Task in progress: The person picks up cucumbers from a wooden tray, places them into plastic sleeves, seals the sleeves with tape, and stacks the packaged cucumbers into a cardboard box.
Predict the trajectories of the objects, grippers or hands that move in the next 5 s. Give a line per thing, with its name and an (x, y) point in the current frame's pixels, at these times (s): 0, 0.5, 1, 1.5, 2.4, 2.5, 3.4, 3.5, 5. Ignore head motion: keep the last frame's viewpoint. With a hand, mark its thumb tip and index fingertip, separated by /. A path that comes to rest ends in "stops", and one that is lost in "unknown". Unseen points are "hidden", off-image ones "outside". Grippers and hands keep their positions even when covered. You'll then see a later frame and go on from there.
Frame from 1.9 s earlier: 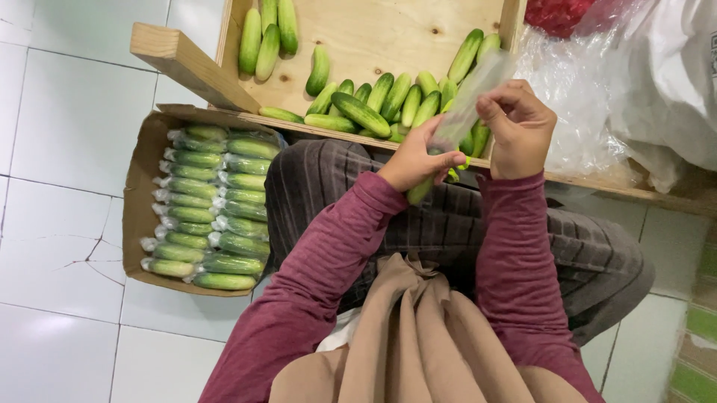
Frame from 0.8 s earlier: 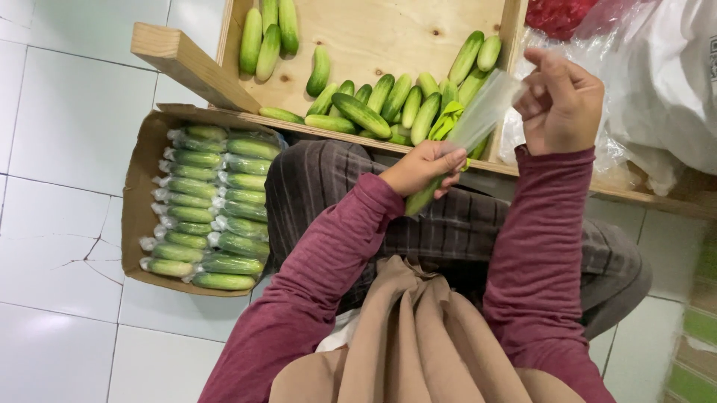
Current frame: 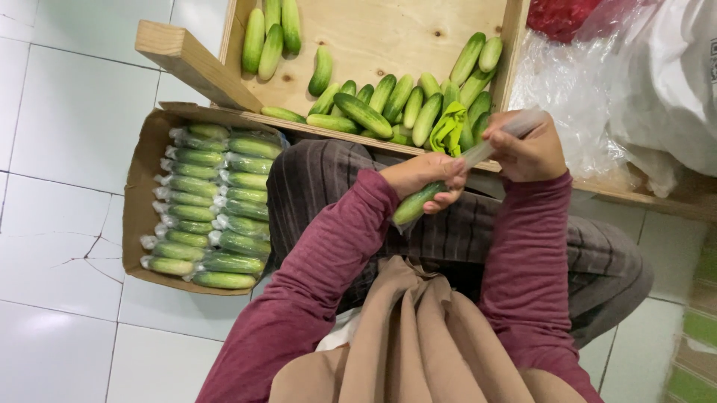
cucumber in clear plastic sleeve: (419, 199) (440, 187) (436, 180) (476, 185) (444, 151) (445, 157) (454, 182) (455, 188) (444, 196)
left hand: (463, 159)/(449, 183) (457, 155)/(472, 160) (460, 160)/(457, 161) (481, 139)/(486, 130) (451, 128)/(449, 125) (455, 134)/(451, 130) (473, 169)/(470, 161) (474, 170)/(469, 163) (472, 165)/(473, 149)
right hand: (487, 138)/(481, 137) (511, 111)/(507, 118) (520, 123)/(517, 131) (519, 126)/(529, 123) (446, 153)/(450, 150) (457, 147)/(460, 147) (493, 153)/(486, 146) (485, 155)/(478, 145) (480, 156)/(479, 156)

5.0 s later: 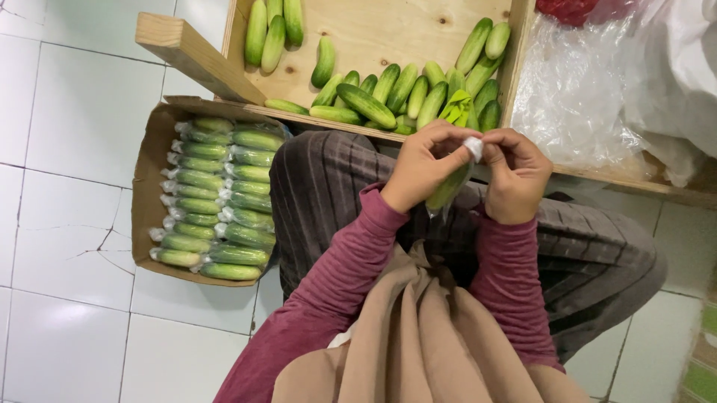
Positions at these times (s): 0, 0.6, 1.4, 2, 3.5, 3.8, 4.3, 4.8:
cucumber in clear plastic sleeve: (449, 182) (455, 182) (338, 167) (216, 217) (259, 204) stops
lime green cloth: (457, 110) (457, 110) (457, 110) (457, 110) (457, 110) (457, 110) (470, 117) (464, 124)
left hand: (476, 146)/(477, 130) (469, 150)/(456, 117) (237, 167)/(249, 151) (199, 249)/(185, 249) (223, 221)/(219, 219) (334, 154)/(331, 146) (453, 149)/(459, 127) (446, 131)/(452, 121)
right hand: (484, 137)/(483, 138) (500, 125)/(485, 118) (297, 219)/(297, 200) (189, 248)/(188, 233) (224, 219)/(209, 201) (403, 137)/(400, 125) (463, 151)/(482, 120) (453, 150)/(469, 125)

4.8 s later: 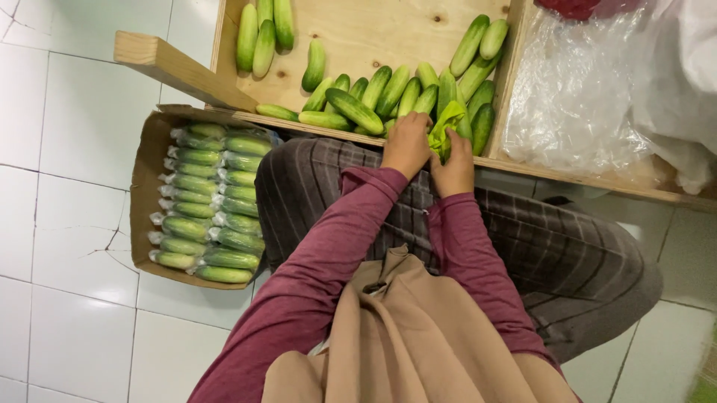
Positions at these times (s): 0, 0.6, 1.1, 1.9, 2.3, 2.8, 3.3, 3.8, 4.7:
lime green cloth: (446, 127) (446, 126) (444, 128) (448, 137) (470, 150) (470, 138) (424, 179) (431, 137) (418, 151)
pale-tipped green cucumber: (425, 102) (425, 102) (425, 102) (412, 104) (438, 124) (444, 136) (416, 133) (421, 144) (408, 127)
left hand: (422, 135)/(428, 125) (404, 119)/(404, 115) (406, 121)/(404, 119) (399, 106)/(389, 103) (395, 113)/(401, 114) (417, 137)/(415, 136) (396, 111)/(424, 120) (416, 125)/(430, 123) (397, 110)/(416, 109)
right hand: (433, 154)/(449, 128) (431, 149)/(447, 127) (431, 149)/(446, 127) (464, 140)/(459, 135) (495, 139)/(481, 117) (484, 135)/(489, 120) (430, 148)/(431, 165) (413, 152)/(433, 122) (398, 168)/(403, 163)

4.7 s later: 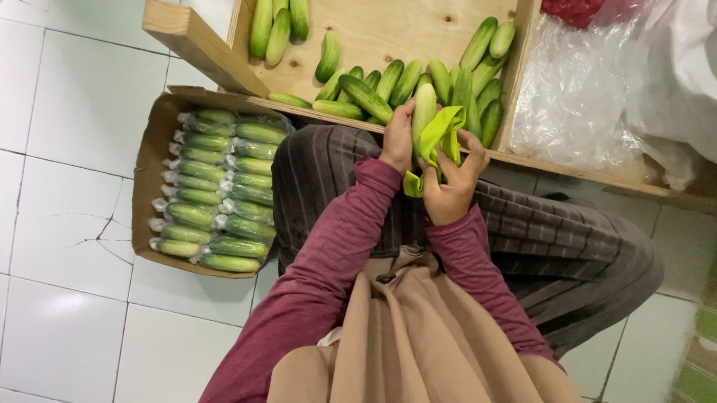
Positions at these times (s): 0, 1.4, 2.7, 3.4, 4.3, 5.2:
lime green cloth: (438, 140) (423, 151) (422, 155) (426, 151) (440, 144) (424, 159)
pale-tipped green cucumber: (423, 120) (422, 124) (424, 126) (427, 125) (436, 138) (423, 127)
left hand: (418, 100)/(437, 100) (416, 103)/(425, 99) (413, 101)/(435, 96) (418, 106)/(425, 101) (432, 109)/(439, 100) (412, 101)/(423, 92)
right hand: (426, 152)/(431, 147) (420, 153)/(426, 128) (422, 156)/(429, 130) (427, 150)/(433, 127) (453, 133)/(461, 112) (428, 158)/(436, 135)

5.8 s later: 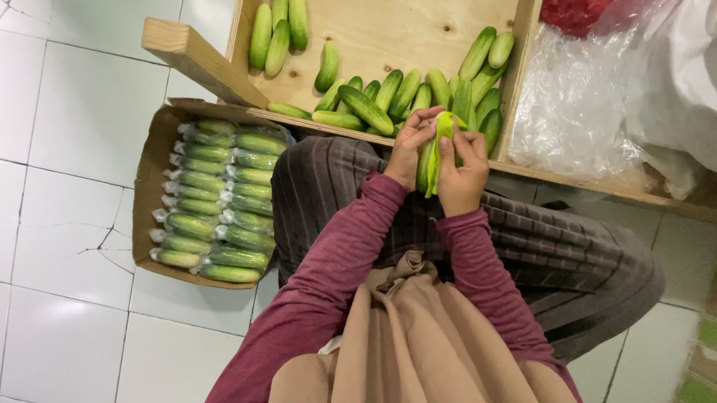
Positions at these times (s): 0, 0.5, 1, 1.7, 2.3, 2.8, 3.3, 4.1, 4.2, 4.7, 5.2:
lime green cloth: (440, 146) (449, 139) (456, 143) (445, 137) (434, 161) (455, 117) stops
pale-tipped green cucumber: (431, 151) (434, 154) (441, 156) (431, 154) (410, 127) (452, 155) (561, 185) (552, 175) (558, 171) (581, 173) (538, 167)
clear plastic sleeve: hidden hidden hidden hidden hidden hidden hidden hidden (579, 113) (589, 82) (497, 146)
left hand: (435, 123)/(441, 108) (439, 125)/(444, 113) (450, 130)/(456, 112) (438, 125)/(443, 108) (397, 98)/(397, 85) (460, 123)/(459, 106) (556, 139)/(560, 138) (570, 127)/(573, 122) (579, 124)/(576, 120) (591, 139)/(588, 133) (487, 125)/(483, 113)
right hand: (448, 137)/(453, 117) (459, 126)/(466, 107) (467, 133)/(476, 115) (453, 124)/(459, 106) (437, 153)/(439, 137) (472, 137)/(462, 136) (565, 172)/(555, 176) (559, 159)/(549, 165) (564, 161)/(551, 166) (610, 152)/(572, 154) (500, 174)/(527, 152)

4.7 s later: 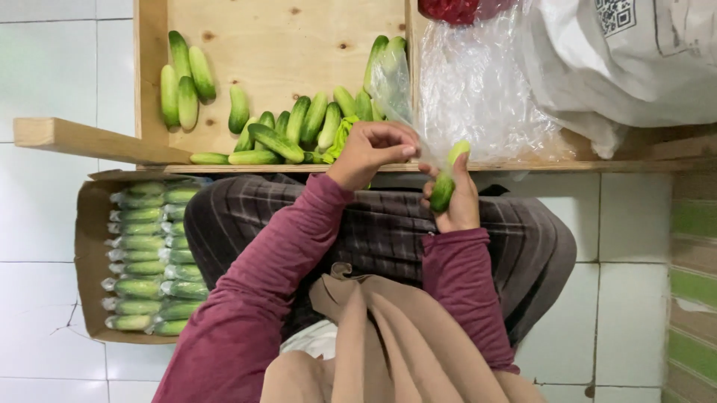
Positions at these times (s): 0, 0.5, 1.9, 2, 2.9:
pale-tipped green cucumber: (449, 177) (395, 185) (364, 189) (365, 192) (286, 196)
clear plastic sleeve: (398, 103) (351, 173) (318, 202) (317, 200) (300, 231)
left hand: (417, 154)/(416, 149) (325, 160)/(333, 144) (320, 185)/(318, 173) (318, 183)/(317, 173) (327, 207)/(323, 180)
right hand: (465, 153)/(440, 159) (363, 199)/(384, 172) (359, 203)/(376, 175) (360, 204)/(377, 176) (274, 200)/(295, 168)

